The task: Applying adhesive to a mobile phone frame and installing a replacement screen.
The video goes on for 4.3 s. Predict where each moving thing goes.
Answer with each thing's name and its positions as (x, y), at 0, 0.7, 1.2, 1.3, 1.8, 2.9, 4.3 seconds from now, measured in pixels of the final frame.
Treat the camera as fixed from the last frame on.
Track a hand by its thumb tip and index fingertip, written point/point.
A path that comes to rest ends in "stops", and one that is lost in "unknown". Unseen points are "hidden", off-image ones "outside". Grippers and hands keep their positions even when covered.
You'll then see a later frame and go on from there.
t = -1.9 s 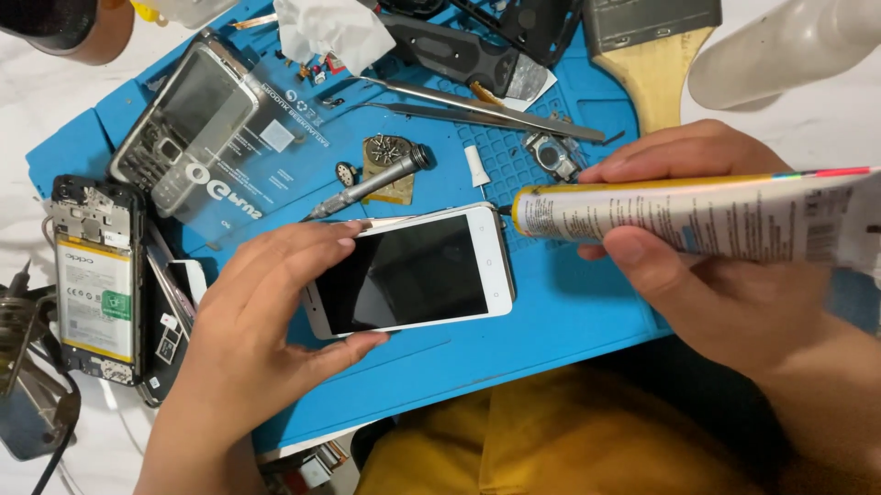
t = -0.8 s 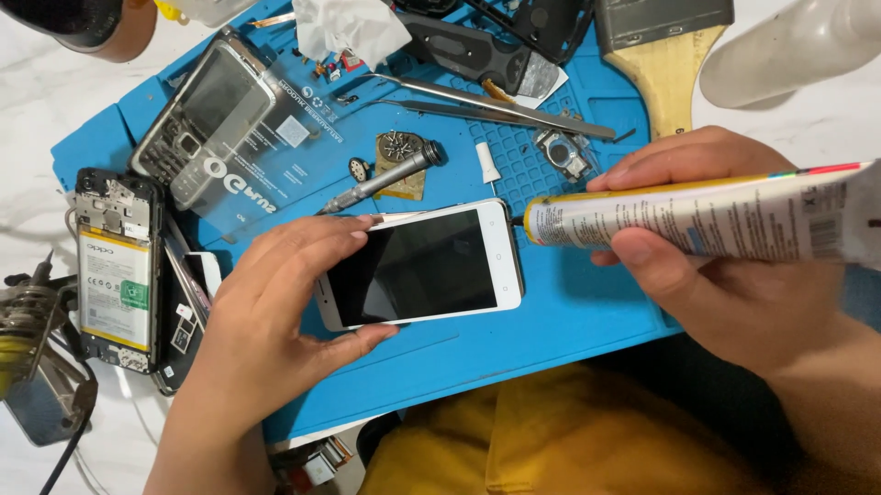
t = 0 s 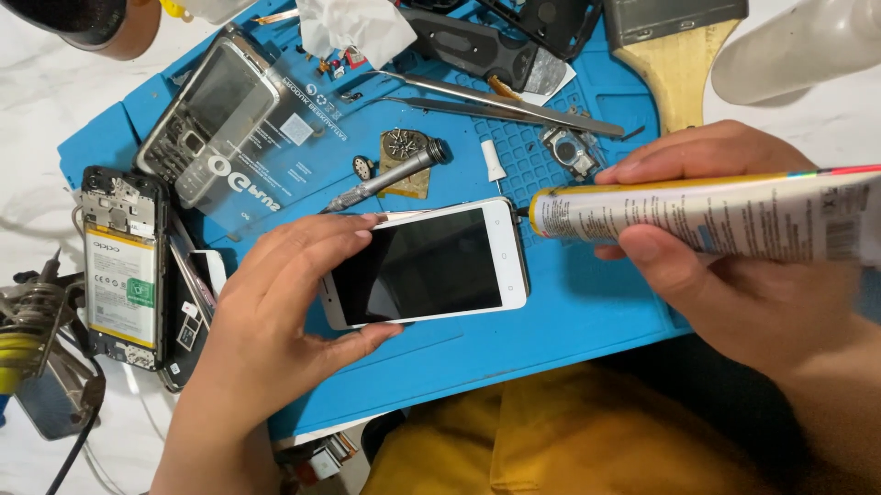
yellow and white adhesive tube: (712, 216) (713, 224) (710, 226) (711, 226) (715, 231) (712, 243) (709, 267)
right hand: (633, 228)/(626, 178) (630, 245)/(624, 196) (631, 244)/(621, 200) (633, 239)/(622, 192) (632, 245)/(622, 203) (633, 255)/(621, 213) (626, 289)/(620, 247)

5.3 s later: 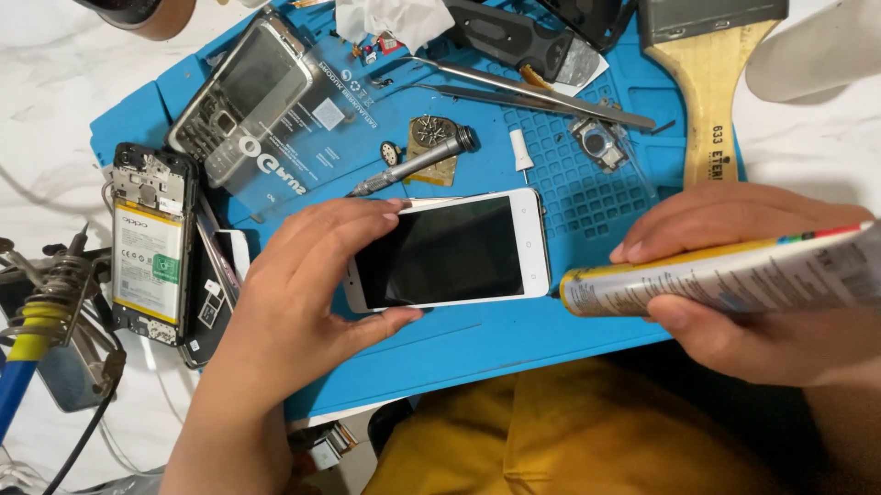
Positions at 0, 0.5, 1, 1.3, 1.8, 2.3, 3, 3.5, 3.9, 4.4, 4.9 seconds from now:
white smartphone with black screen: (443, 252) (425, 247) (398, 247) (388, 251) (370, 253) (374, 252) (379, 252) stops
yellow and white adhesive tube: (725, 278) (713, 330) (700, 380) (667, 360) (651, 318) (648, 311) (639, 316) (640, 319) (637, 324) (626, 332) (619, 339)
left hand: (428, 307)/(394, 222) (415, 303)/(378, 221) (404, 311)/(347, 228) (401, 314)/(344, 231) (393, 311)/(330, 230) (393, 310)/(338, 229) (396, 308)/(341, 234) (400, 308)/(346, 239) (395, 303)/(341, 241) stops
right hand: (654, 297)/(636, 248) outside/(873, 156) (649, 367)/(717, 334) (600, 345)/(659, 300) (597, 303)/(652, 268) (596, 302)/(656, 256) (583, 300)/(643, 268) (584, 308)/(647, 271) (577, 309)/(637, 273) (569, 315)/(628, 280) (564, 320)/(611, 285)

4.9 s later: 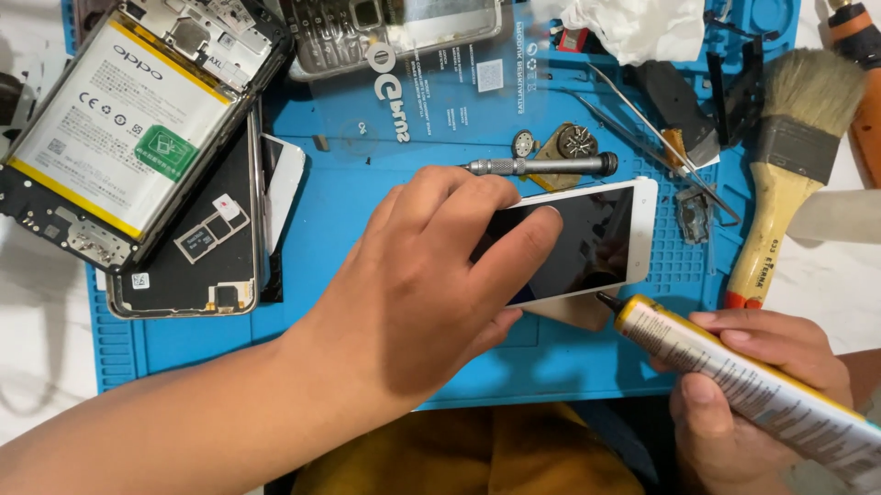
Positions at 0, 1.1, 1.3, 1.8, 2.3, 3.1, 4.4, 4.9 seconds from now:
yellow and white adhesive tube: (750, 386) (725, 395) (720, 395) (714, 399) (704, 401) (705, 403) (805, 353) (857, 341)
left hand: (500, 295)/(534, 223) (503, 306)/(538, 233) (507, 306)/(538, 235) (510, 303)/(545, 232) (510, 309)/(547, 232) (510, 304)/(548, 230) (514, 314)/(547, 221) (520, 322)/(546, 209)
right hand: (690, 359)/(738, 338) (663, 372)/(702, 344) (659, 374)/(697, 345) (651, 380)/(692, 354) (640, 388)/(685, 359) (643, 391)/(682, 360) (809, 376)/(835, 341) unknown

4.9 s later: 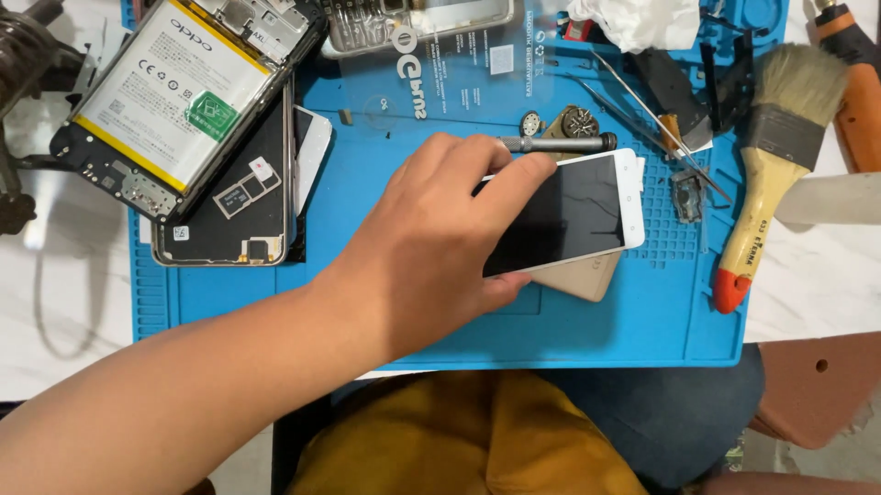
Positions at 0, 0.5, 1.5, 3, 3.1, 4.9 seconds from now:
white smartphone with black screen: (542, 214) (555, 216) (546, 212) (549, 213) (549, 213) (565, 216)
yellow and white adhesive tube: (832, 315) outside (794, 331) (754, 333) (753, 333) hidden
left hand: (517, 284)/(541, 172) (525, 283)/(550, 171) (517, 274)/(556, 171) (523, 272)/(560, 172) (524, 271)/(561, 170) (533, 281)/(573, 169)

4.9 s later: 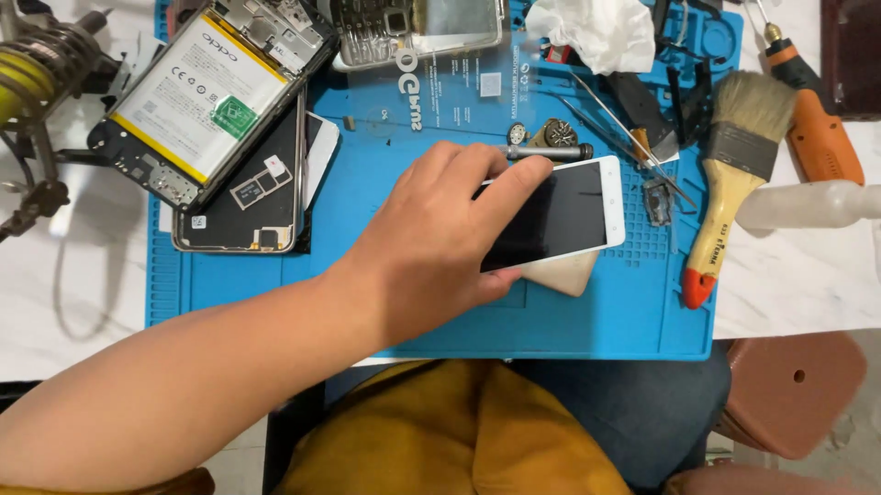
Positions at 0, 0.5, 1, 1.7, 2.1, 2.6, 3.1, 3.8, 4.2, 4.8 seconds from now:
white smartphone with black screen: (533, 214) (550, 233) (534, 232) (521, 233) (525, 239) (525, 264) (530, 272) (555, 227) (547, 222) (529, 229)
yellow and white adhesive tube: hidden hidden outside (670, 418) (708, 415) (791, 400) (811, 291) (719, 240) (698, 293) (679, 301)
left hand: (507, 275)/(538, 171) (529, 293)/(548, 176) (523, 283)/(535, 169) (513, 263)/(524, 170) (512, 278)/(525, 192) (487, 307)/(544, 213) (478, 309)/(553, 239) (561, 259)/(545, 194) (560, 269)/(540, 199) (554, 270)/(563, 245)

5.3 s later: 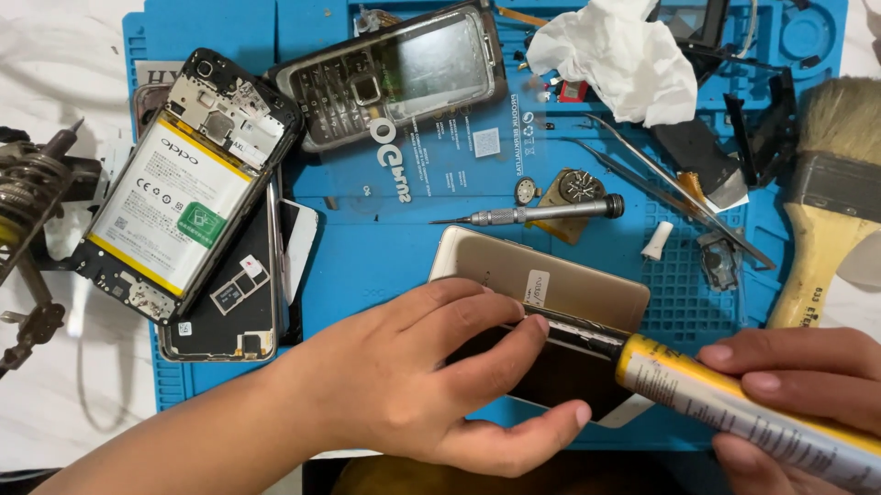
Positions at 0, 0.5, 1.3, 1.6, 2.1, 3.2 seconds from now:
white smartphone with black screen: (538, 357) (542, 360) (545, 358) (546, 358) (551, 358) (563, 357)
yellow and white adhesive tube: (756, 412) (764, 421) (771, 426) (773, 430) (778, 428) hidden
left hand: (572, 409)/(580, 401) (573, 413)/(575, 394) (572, 412)/(579, 398) (575, 414)/(574, 391) (575, 415)/(564, 375) (579, 415)/(564, 367)
right hand: (723, 435)/(760, 377) (737, 451)/(774, 382) (747, 457)/(783, 389) (754, 472)/(790, 395) (764, 463)/(806, 396) unknown

